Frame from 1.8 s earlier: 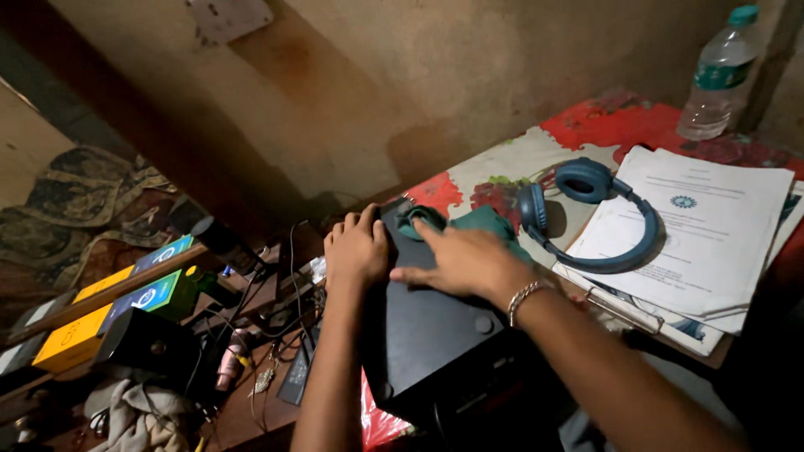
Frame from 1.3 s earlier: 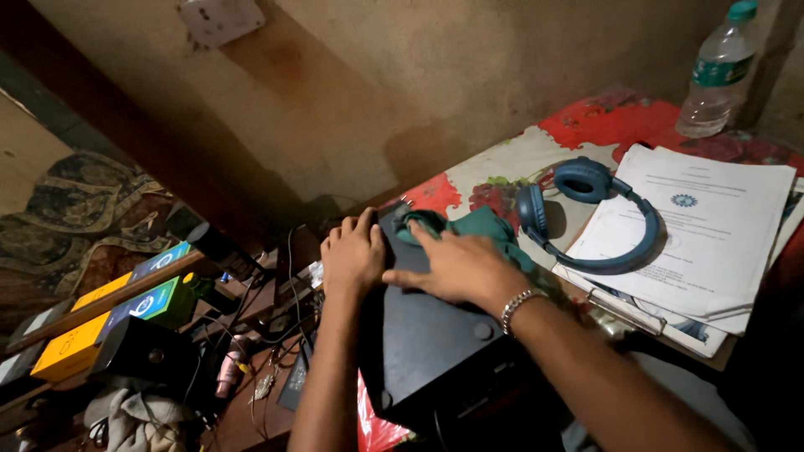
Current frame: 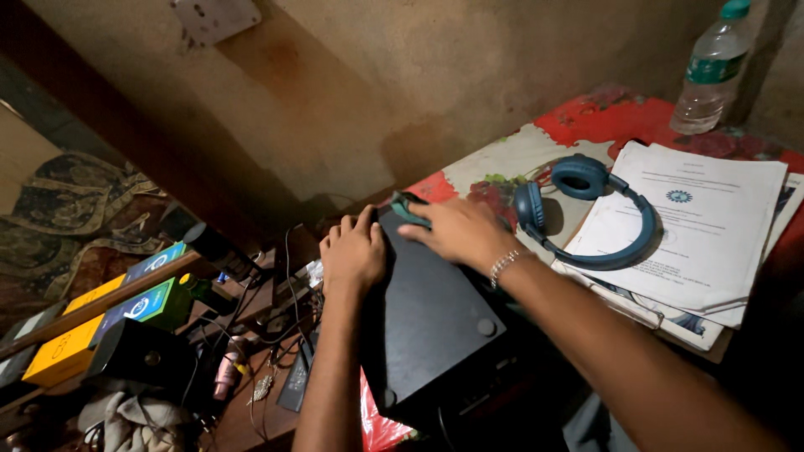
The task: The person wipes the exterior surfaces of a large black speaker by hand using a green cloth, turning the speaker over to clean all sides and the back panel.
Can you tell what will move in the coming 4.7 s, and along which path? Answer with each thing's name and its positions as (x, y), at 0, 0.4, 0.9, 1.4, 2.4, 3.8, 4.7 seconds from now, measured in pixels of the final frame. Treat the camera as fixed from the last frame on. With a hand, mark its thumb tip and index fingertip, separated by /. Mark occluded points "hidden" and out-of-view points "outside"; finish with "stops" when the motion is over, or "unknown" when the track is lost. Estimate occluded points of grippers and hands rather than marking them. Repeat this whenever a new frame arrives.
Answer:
green cloth: (440, 216) (453, 225) (456, 224) (434, 223) (440, 223) (457, 227) (429, 219)
right hand: (405, 233)/(413, 208) (401, 247)/(411, 218) (407, 254)/(418, 223) (403, 255)/(419, 216) (400, 269)/(421, 219) (401, 278)/(422, 221) (388, 253)/(409, 196)

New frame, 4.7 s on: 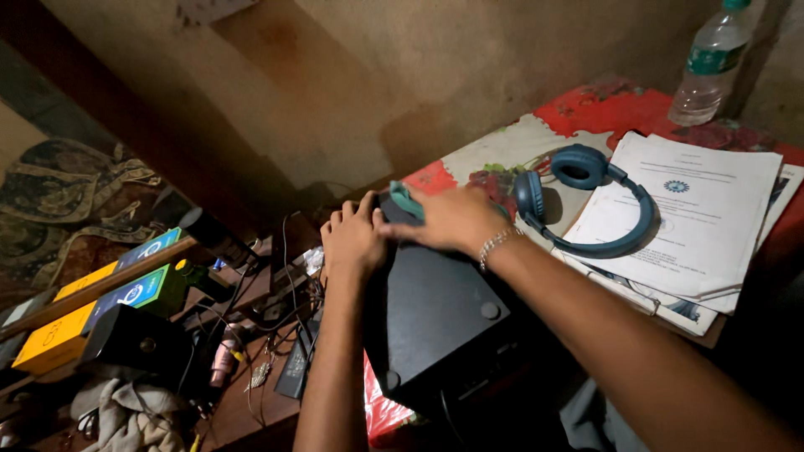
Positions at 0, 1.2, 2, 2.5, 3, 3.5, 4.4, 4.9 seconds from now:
large black speaker: (435, 308) (437, 308) (443, 304) (441, 279) (441, 285) (438, 285) (447, 303) (451, 301)
green cloth: (427, 205) (427, 216) (445, 201) (484, 238) (482, 236) (479, 241) (420, 194) (415, 195)
right hand: (386, 237)/(407, 183) (398, 257)/(419, 193) (426, 217)/(424, 204) (413, 189)/(418, 183) (404, 198)/(412, 193) (410, 199)/(421, 199) (420, 195)/(415, 184) (424, 197)/(418, 188)

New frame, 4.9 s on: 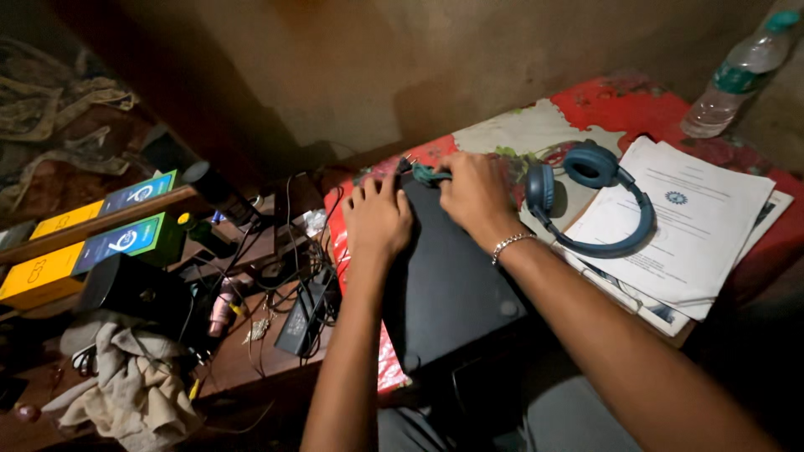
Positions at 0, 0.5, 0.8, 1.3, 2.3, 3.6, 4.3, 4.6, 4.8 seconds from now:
large black speaker: (452, 282) (395, 298) (378, 332) (391, 332) (404, 323) (405, 318) (406, 320) (409, 320) (415, 317)
green cloth: (433, 176) (489, 229) (464, 255) (449, 256) (449, 256) (462, 262) (455, 257) (458, 252) (462, 255)
left hand: (402, 194)/(389, 170) (328, 213)/(323, 192) (277, 292)/(281, 270) (301, 295)/(322, 276) (323, 265)/(310, 259) (320, 248)/(323, 253) stops
right hand: (443, 179)/(437, 169) (428, 235)/(435, 220) (390, 300)/(390, 285) (405, 302)/(403, 284) (406, 368)/(444, 326) (400, 357)/(450, 325) (427, 348)/(450, 323) (449, 324)/(441, 309) (440, 336)/(455, 332)

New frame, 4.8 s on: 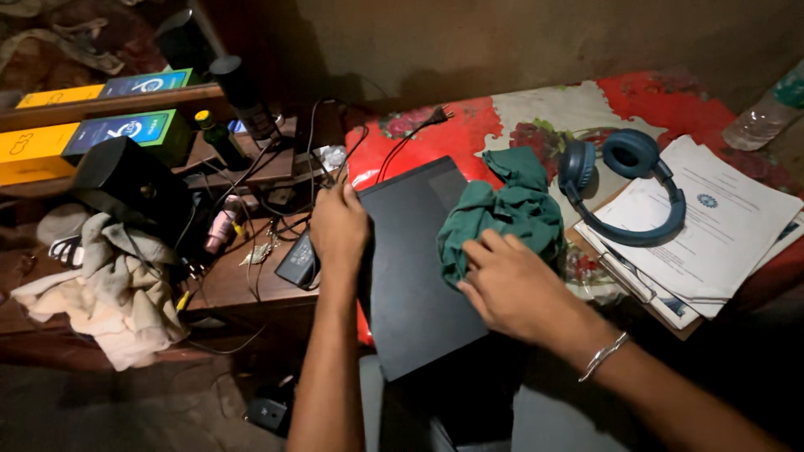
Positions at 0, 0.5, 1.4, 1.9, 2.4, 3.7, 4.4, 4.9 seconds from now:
large black speaker: (427, 274) (421, 258) (431, 272) (431, 274) (433, 274) (433, 264) (438, 268) (428, 288)
green cloth: (502, 216) (477, 241) (483, 200) (492, 185) (496, 183) (505, 175) (508, 177) (450, 198)
left hand: (347, 189)/(344, 189) (334, 189)/(348, 196) (335, 189)/(349, 198) (337, 189)/(346, 202) (338, 187)/(347, 204) (333, 187)/(338, 202) (336, 190)/(344, 203) (311, 198)/(345, 214)
right hand: (465, 294)/(480, 292) (382, 360)/(393, 350) (452, 264)/(448, 223) (497, 208)/(488, 179) (461, 221)/(469, 198) (417, 158)/(427, 138) (430, 179)/(441, 158) (331, 210)/(332, 189)

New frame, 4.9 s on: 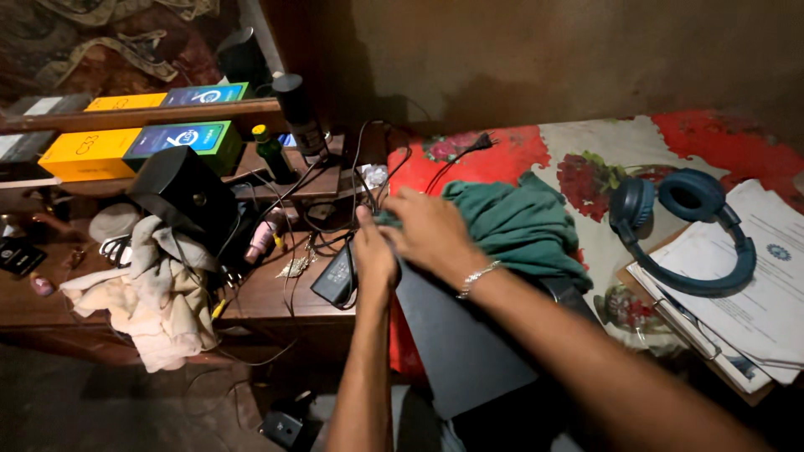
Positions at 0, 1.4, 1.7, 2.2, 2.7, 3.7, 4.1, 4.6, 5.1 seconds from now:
large black speaker: (471, 314) (480, 293) (477, 291) (470, 293) (473, 295) (480, 294) (474, 292) stops
green cloth: (509, 226) (545, 231) (550, 228) (566, 239) (588, 263) (583, 263) (569, 254) (566, 247) (562, 245)
left hand: (362, 213)/(392, 230) (375, 209)/(387, 228) (390, 206)/(384, 222) (398, 207)/(386, 226) (476, 187)/(450, 185) (486, 189)/(460, 199) stops
right hand: (386, 228)/(389, 207) (521, 188)/(535, 176) (550, 277)/(546, 269) (566, 262)/(565, 250) (575, 315)/(587, 288) (566, 314)/(586, 300) (554, 291)/(578, 283) (550, 274)/(570, 268) (544, 269)/(566, 264)

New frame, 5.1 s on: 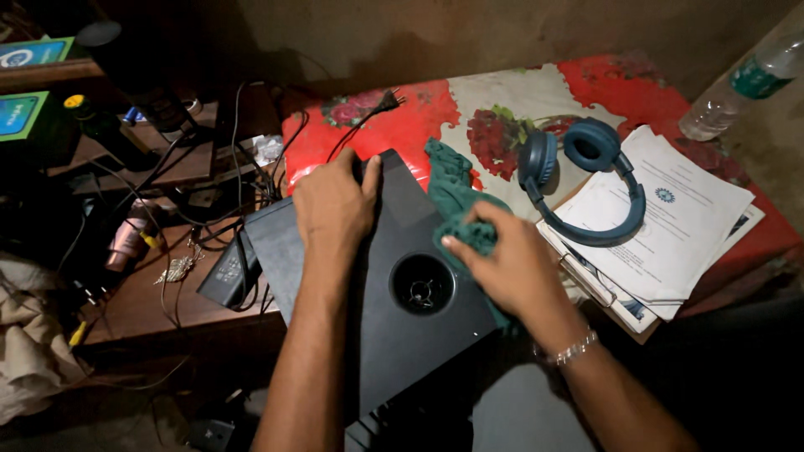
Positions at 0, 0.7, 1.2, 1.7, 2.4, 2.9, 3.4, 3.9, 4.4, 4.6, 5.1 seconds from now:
green cloth: (467, 220) (486, 247) (473, 235) (465, 238) (464, 230) (467, 230) (461, 224) (461, 219) (468, 220) (454, 224) (461, 218)
right hand: (449, 249)/(474, 240) (467, 292)/(491, 280) (449, 280)/(471, 268) (427, 310)/(419, 278) (457, 300)/(419, 279) (431, 283)/(410, 252) (446, 297)/(417, 299) (426, 294)/(414, 276) (409, 280)/(428, 276) (432, 293)/(420, 264) (468, 303)/(425, 289)

